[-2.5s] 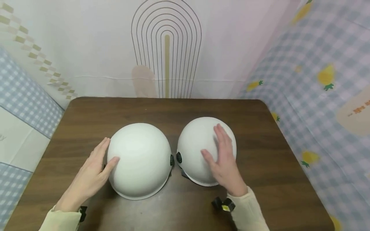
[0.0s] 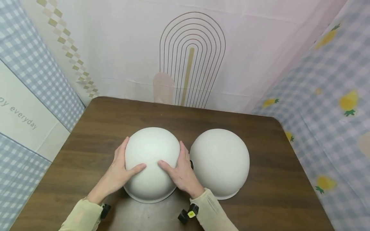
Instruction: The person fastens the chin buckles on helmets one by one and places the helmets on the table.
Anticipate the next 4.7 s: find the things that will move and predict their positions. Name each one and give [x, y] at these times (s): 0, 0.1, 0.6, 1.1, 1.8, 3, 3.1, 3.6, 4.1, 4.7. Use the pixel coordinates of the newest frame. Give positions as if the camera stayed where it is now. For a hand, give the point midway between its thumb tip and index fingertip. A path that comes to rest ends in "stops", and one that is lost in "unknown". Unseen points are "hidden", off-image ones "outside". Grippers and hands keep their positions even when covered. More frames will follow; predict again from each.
white helmet with chin strap: [152, 165] [152, 165] [151, 165] [148, 163] [144, 161] [144, 159] stops
left hand: [138, 150] [138, 150] [138, 150] [133, 147] [126, 145] [128, 142] [128, 142] [126, 140] [129, 140] [125, 139]
right hand: [172, 150] [172, 150] [171, 149] [168, 147] [162, 144] [160, 144] [159, 145] [156, 145] stops

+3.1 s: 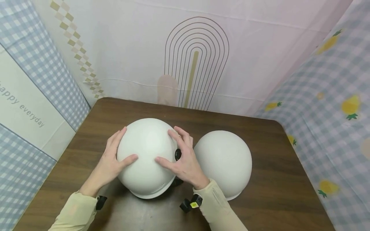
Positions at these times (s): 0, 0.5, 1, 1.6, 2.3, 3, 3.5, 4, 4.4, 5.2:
white helmet with chin strap: [149, 158] [149, 157] [149, 155] [148, 155] [146, 155] [145, 154] [144, 154] stops
left hand: [133, 141] [132, 139] [134, 139] [130, 138] [126, 138] [123, 138] [126, 138] [125, 139] stops
right hand: [164, 144] [161, 144] [161, 143] [162, 141] [167, 136] [167, 136] [163, 137] [160, 135] [157, 134] [154, 134]

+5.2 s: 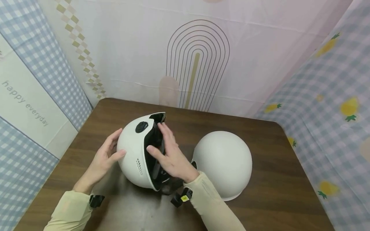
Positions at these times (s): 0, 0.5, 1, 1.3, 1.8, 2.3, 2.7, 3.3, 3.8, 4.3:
white helmet with chin strap: [143, 153] [144, 160] [136, 155] [130, 155] [125, 157] [121, 156] [125, 156] [122, 158] [123, 158] [129, 158]
left hand: [125, 139] [122, 139] [112, 139] [106, 140] [98, 144] [96, 147] [117, 149] [122, 150] [124, 148] [112, 126]
right hand: [156, 134] [151, 139] [171, 140] [179, 144] [173, 155] [170, 162] [167, 157] [173, 169] [182, 160] [223, 139]

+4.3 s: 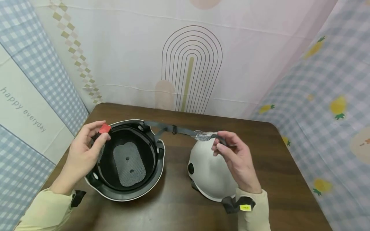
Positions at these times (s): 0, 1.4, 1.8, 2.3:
left hand: [109, 129] [113, 127] [103, 122] [117, 131]
right hand: [217, 139] [172, 181] [175, 169] [201, 135]

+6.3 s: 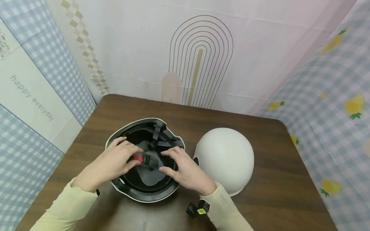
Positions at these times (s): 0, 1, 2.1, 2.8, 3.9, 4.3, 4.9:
white helmet with chin strap: [145, 160] [151, 154] [140, 150] [140, 149] [141, 148] [143, 149] [153, 151]
left hand: [143, 153] [115, 152] [121, 156] [123, 152] [123, 148] [126, 145] [133, 142]
right hand: [161, 161] [133, 179] [149, 148] [151, 145] [147, 135] [151, 137] [154, 140]

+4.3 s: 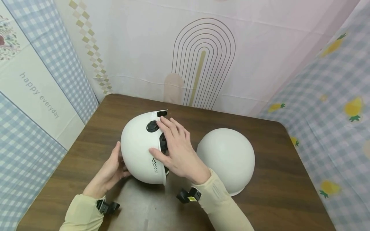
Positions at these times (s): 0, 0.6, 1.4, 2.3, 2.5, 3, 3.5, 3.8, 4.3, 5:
white helmet with chin strap: [146, 148] [156, 149] [159, 148] [160, 147] [160, 148] [155, 148] [154, 149] [153, 151] [152, 150] [151, 148]
left hand: [129, 143] [137, 141] [143, 145] [146, 141] [148, 142] [153, 146] [158, 149] stops
right hand: [156, 135] [158, 137] [161, 141] [169, 140] [171, 144] [172, 147] [175, 147] [174, 148] stops

